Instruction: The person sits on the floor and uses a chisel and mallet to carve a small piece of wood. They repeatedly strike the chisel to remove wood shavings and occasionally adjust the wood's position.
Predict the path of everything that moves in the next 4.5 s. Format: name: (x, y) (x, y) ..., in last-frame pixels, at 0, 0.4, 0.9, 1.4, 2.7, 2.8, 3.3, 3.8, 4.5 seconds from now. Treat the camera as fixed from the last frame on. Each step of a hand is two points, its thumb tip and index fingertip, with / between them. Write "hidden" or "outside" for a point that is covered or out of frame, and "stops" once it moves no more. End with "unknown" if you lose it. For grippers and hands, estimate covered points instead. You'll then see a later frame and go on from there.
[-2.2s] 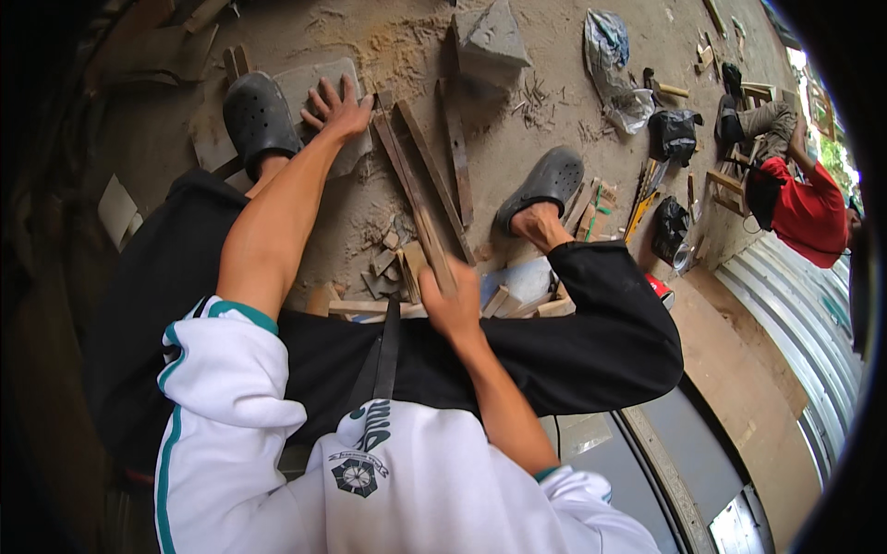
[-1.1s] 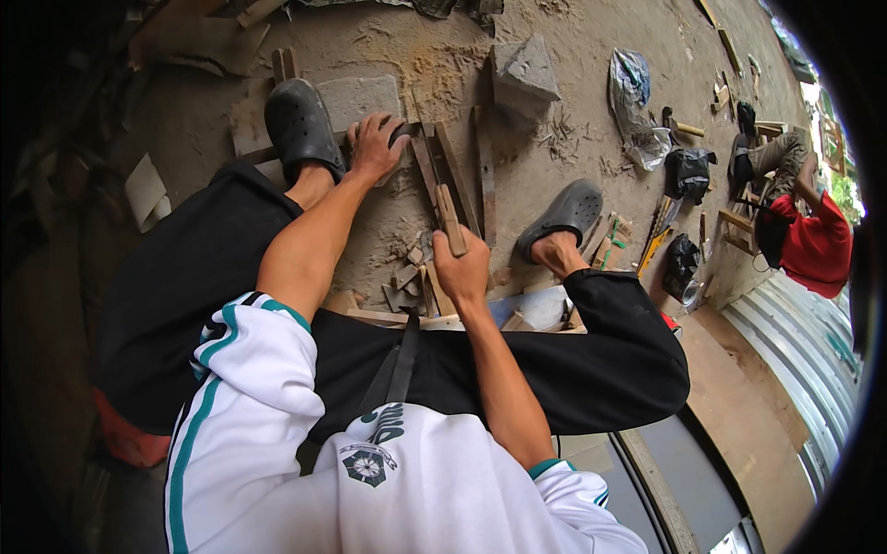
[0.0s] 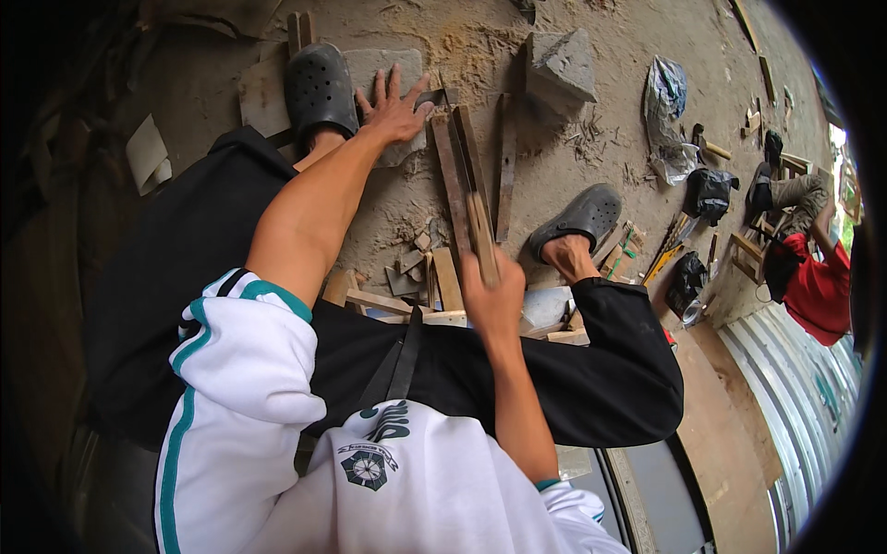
hand saw with wooden handle: (473, 194) (480, 220) (465, 170) (473, 215) (468, 167) (477, 228) (468, 161) (473, 210) (473, 212)
right hand: (470, 252)/(470, 259) (476, 271)/(475, 281) (468, 239)/(468, 250) (471, 259)/(470, 266) (468, 232)/(466, 233) (473, 272)/(469, 269) (470, 229)/(470, 240) (468, 256)/(466, 257) (469, 255)/(468, 259)

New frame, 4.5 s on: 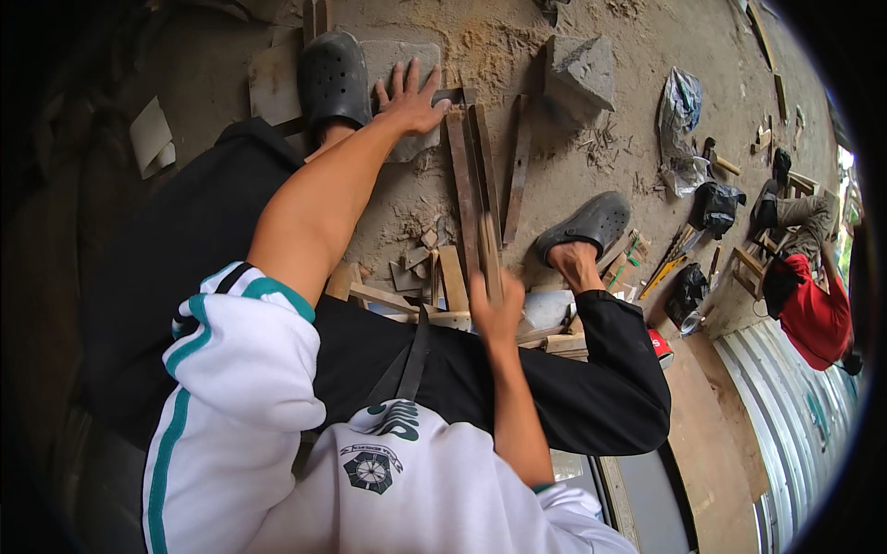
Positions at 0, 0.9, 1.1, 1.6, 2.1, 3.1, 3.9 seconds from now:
hand saw with wooden handle: (485, 215) (470, 187) (472, 177) (478, 139) (513, 152) (505, 186) (493, 195)
left hand: (446, 102)/(435, 68) (445, 128)/(445, 88) (444, 123)/(446, 87) (443, 83)/(436, 53) (459, 111)/(456, 81) (445, 104)/(452, 78) (453, 99)/(443, 76)
right hand: (478, 257)/(477, 261) (458, 238)/(458, 253) (456, 227)/(458, 241) (470, 189)/(470, 200) (502, 203)/(497, 213) (496, 239)/(497, 247) (478, 251)/(479, 260)

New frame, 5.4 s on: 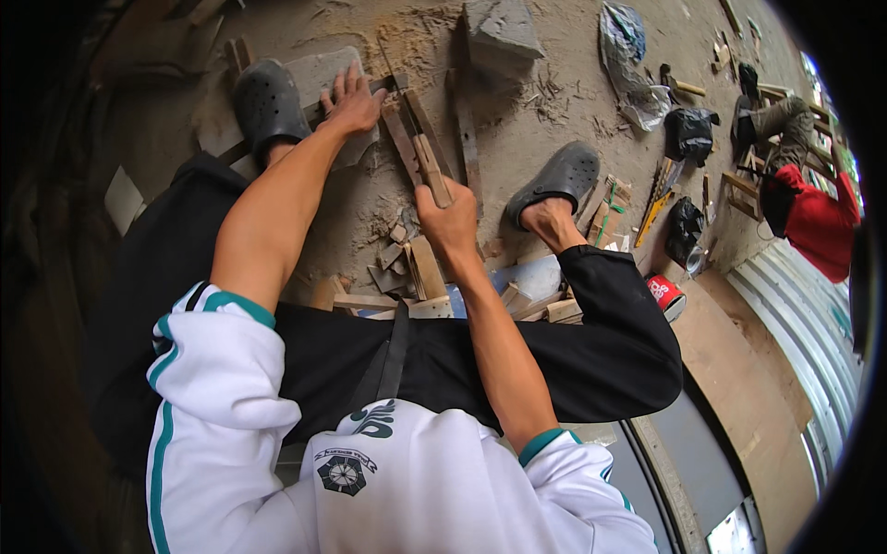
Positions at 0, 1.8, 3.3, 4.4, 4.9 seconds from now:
hand saw with wooden handle: (419, 138) (418, 146) (438, 221) (421, 171) (415, 123)
right hand: (429, 209)/(431, 217) (426, 216)/(429, 227) (438, 255)/(435, 249) (420, 225)/(426, 234) (409, 169)/(423, 181)

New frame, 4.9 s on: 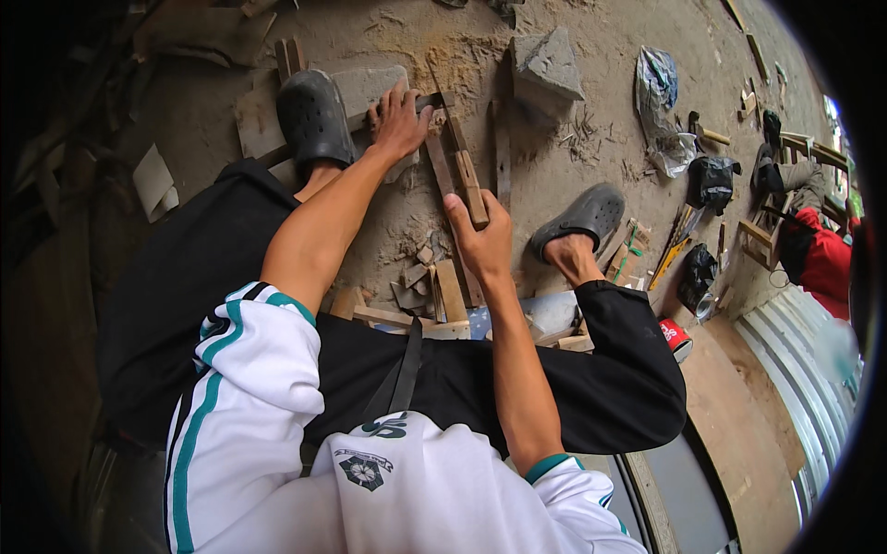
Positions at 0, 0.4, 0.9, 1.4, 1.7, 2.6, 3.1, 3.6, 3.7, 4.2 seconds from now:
hand saw with wooden handle: (462, 154) (460, 155) (479, 208) (478, 192) (477, 208) (457, 144) (530, 255) (514, 231) (516, 239) (531, 225)
thin dark wooden strip: (358, 123) (354, 120) (361, 122) (362, 123) (362, 125) (358, 117) (370, 112) (376, 108) (379, 117) (387, 116)
left hand: (428, 109)/(416, 91) (420, 89)/(410, 85) (409, 77)/(395, 60) (407, 77)/(398, 65) (407, 77)/(398, 66) (400, 78)/(390, 67) (442, 101)/(429, 76) (440, 117)/(447, 94) (436, 134)/(450, 111) (452, 159)/(462, 114)
right hand: (451, 197)/(461, 210) (458, 200)/(462, 213) (483, 267)/(480, 271) (480, 242)/(478, 258) (481, 255)/(478, 272) (459, 193)/(460, 209) (517, 314)/(515, 316) (511, 286)/(515, 278) (511, 284)/(515, 280) (523, 271)/(524, 269)

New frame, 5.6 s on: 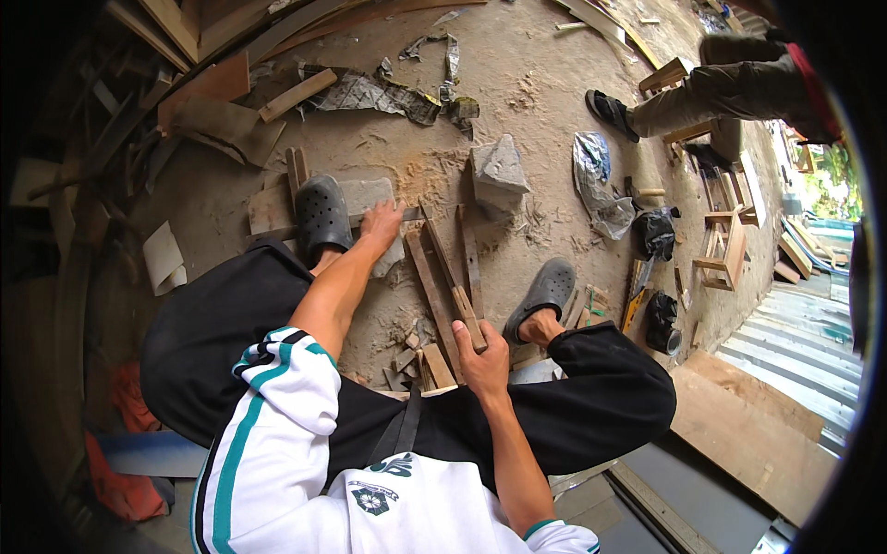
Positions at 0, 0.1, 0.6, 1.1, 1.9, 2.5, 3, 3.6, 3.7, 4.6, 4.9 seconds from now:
hand saw with wooden handle: (457, 288) (455, 286) (454, 290) (445, 274) (446, 277) (456, 290) (444, 262) (446, 283) (439, 257) (442, 269) (441, 243)
right hand: (459, 323)/(465, 335) (456, 323)/(462, 333) (454, 326)/(462, 338) (441, 308)/(449, 321) (442, 310)/(451, 319) (453, 325)/(461, 334) (442, 300)/(447, 306) (447, 322)/(449, 326) (443, 305)/(444, 308) (447, 311)/(449, 317) (438, 287)/(441, 296)

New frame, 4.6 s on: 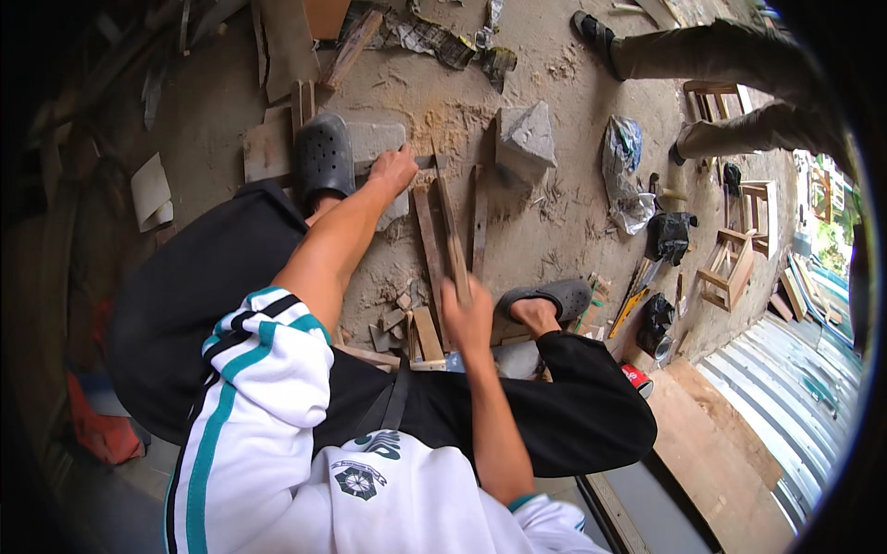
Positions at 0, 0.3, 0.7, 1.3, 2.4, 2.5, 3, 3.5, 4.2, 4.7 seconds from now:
hand saw with wooden handle: (453, 238) (457, 209) (452, 212) (455, 261) (454, 235) (452, 254) (453, 256) (451, 226) (452, 211) (452, 275)
right hand: (451, 286)/(452, 291) (445, 257)/(446, 267) (447, 253)/(447, 263) (443, 302)/(446, 310) (441, 274)/(446, 286) (441, 295)/(447, 309) (443, 300)/(446, 310) (441, 280)/(445, 294) (442, 269)/(446, 278) (445, 314)/(444, 315)

